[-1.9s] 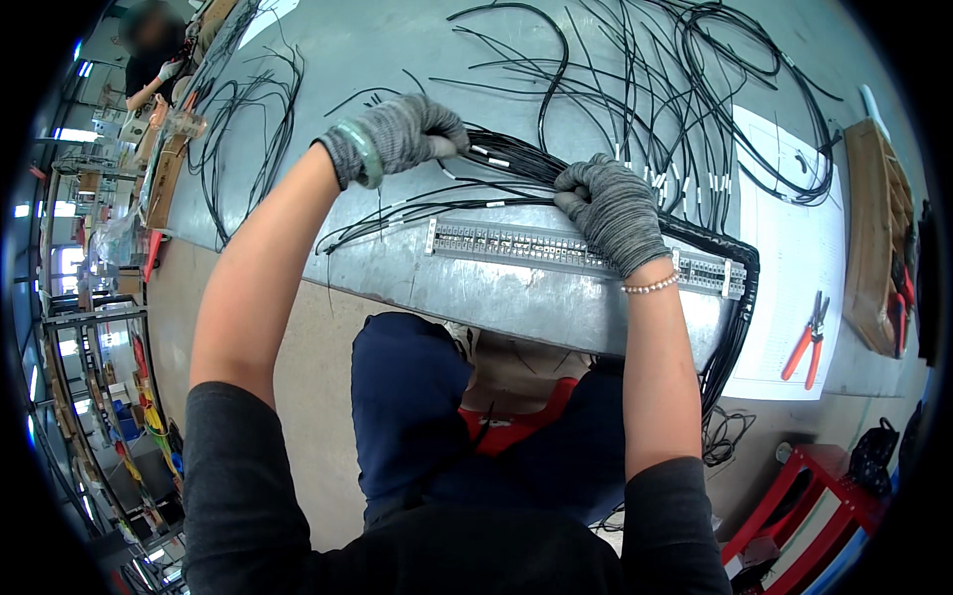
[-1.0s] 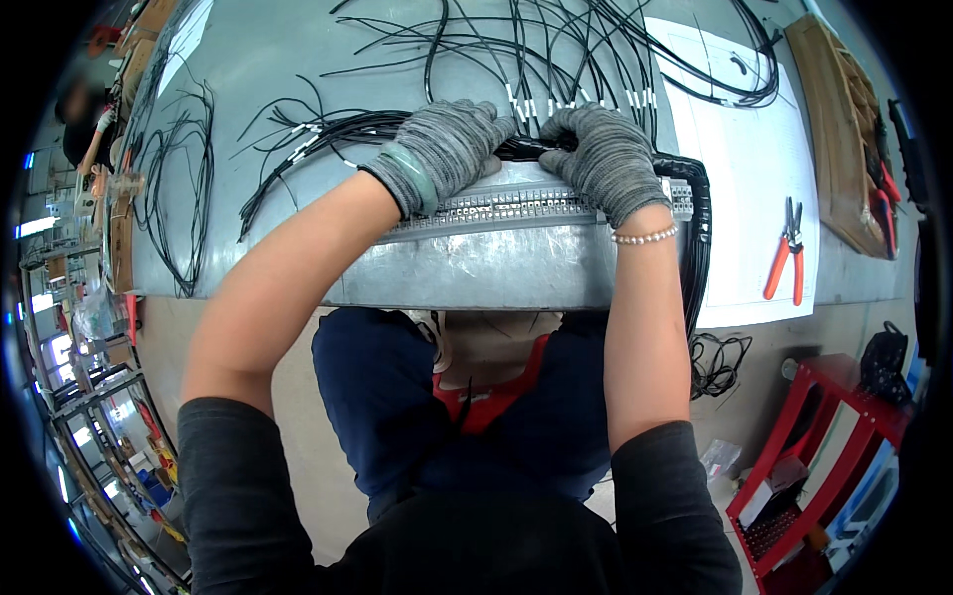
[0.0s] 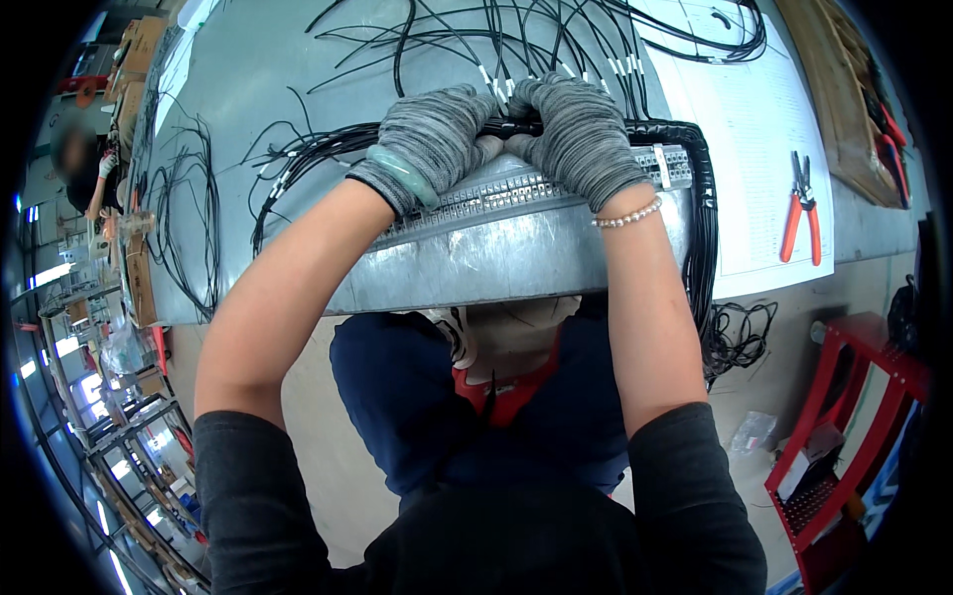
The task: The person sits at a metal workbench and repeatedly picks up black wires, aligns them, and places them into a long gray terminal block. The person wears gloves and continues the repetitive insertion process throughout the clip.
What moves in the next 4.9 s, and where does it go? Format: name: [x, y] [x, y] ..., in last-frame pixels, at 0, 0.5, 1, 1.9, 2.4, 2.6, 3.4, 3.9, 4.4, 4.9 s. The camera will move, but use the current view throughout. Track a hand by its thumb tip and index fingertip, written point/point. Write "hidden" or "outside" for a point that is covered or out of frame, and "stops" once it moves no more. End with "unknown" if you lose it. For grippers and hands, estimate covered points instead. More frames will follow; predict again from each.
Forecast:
left hand: [497, 141]/[475, 116] [489, 136]/[472, 118] [481, 139]/[474, 125] [487, 123]/[480, 114] [491, 142]/[476, 137] [484, 148]/[476, 137] [499, 146]/[483, 126] [492, 148]/[485, 135] [495, 158]/[477, 138] [495, 154]/[472, 133]
right hand: [516, 140]/[526, 106] [520, 134]/[526, 104] [513, 140]/[525, 105] [514, 149]/[523, 117] [516, 154]/[529, 128] [517, 154]/[528, 130] [474, 93]/[503, 81] [494, 92]/[523, 90] [680, 135]/[697, 125] [673, 135]/[687, 132]

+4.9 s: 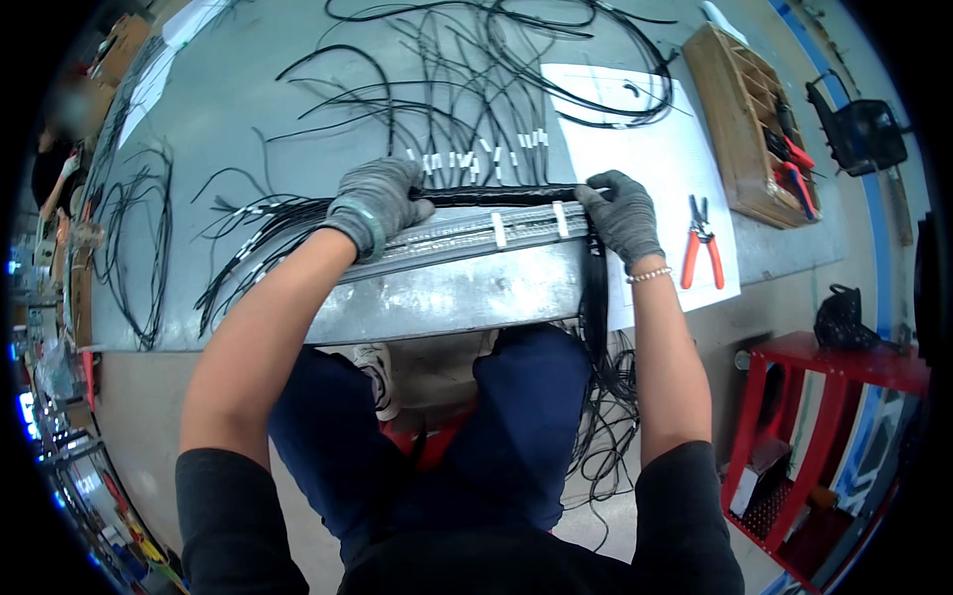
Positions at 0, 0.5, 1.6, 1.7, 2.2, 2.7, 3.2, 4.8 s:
black wire harness with white labels: [444, 196] [444, 195] [441, 198] [438, 196] [436, 203] [425, 204] [435, 210] [429, 219]
left hand: [426, 207]/[409, 189] [423, 201]/[418, 179] [423, 204]/[417, 187] [424, 203]/[418, 184] [412, 212]/[416, 188] [418, 249]/[410, 211] [446, 285]/[417, 207] [444, 269]/[411, 207]
right hand: [579, 191]/[593, 189] [583, 186]/[596, 187] [487, 156]/[490, 156] [436, 164]/[444, 163] [429, 175]/[440, 172] [425, 190]/[439, 183] [441, 187]/[454, 179] [444, 218]/[445, 204]

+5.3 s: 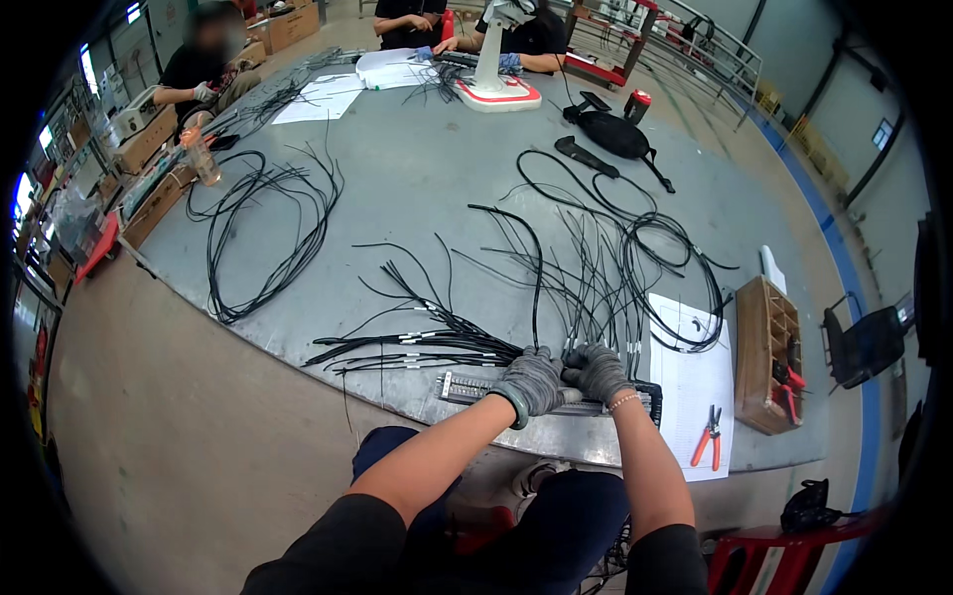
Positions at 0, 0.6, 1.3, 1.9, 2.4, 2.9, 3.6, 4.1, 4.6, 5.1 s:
black wire harness with white labels: [561, 367] [564, 369] [555, 369] [558, 367] [549, 363] [540, 361] [549, 366] stops
left hand: [577, 396]/[552, 365] [574, 396]/[551, 361] [558, 383]/[547, 362] [552, 362]/[546, 355] [551, 342]/[545, 335] [559, 337]/[541, 330] [559, 344]/[553, 336] [567, 342]/[555, 337] [560, 344]/[545, 336] [569, 339]/[554, 339]

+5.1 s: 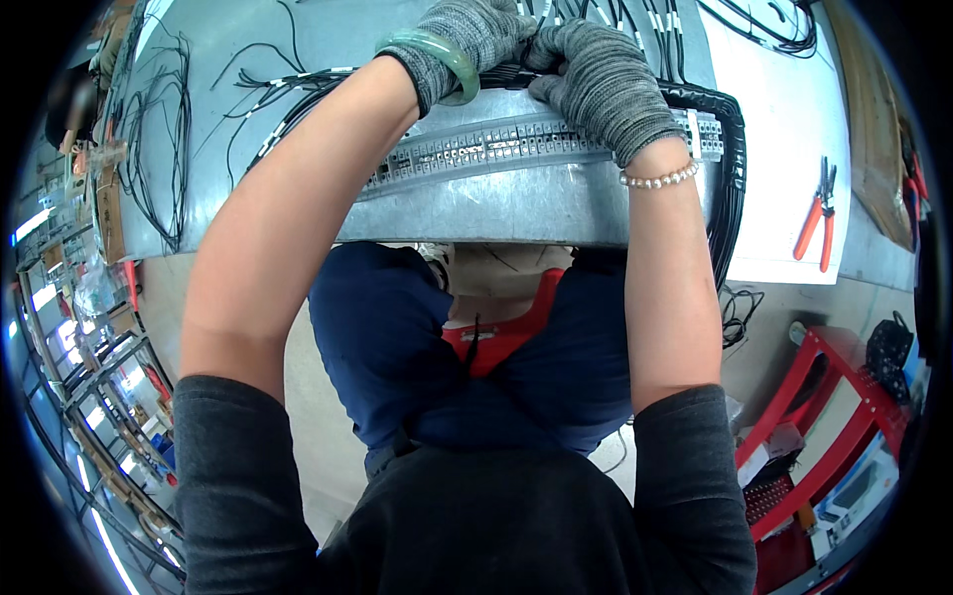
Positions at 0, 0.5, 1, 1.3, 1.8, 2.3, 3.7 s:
black wire harness with white labels: [518, 77] [516, 81] [515, 83] [515, 83] [509, 85] [510, 81] [530, 50]
left hand: [528, 24]/[508, 33] [535, 31]/[502, 38] [533, 29]/[519, 40] [500, 39]/[498, 46] [446, 64]/[467, 49] [486, 64]/[504, 52] [520, 69]/[499, 47]
right hand: [530, 86]/[542, 64] [529, 89]/[538, 67] [529, 91]/[537, 69] [529, 89]/[539, 64] [527, 91]/[533, 69] [529, 94]/[542, 69] [521, 65]/[532, 28]

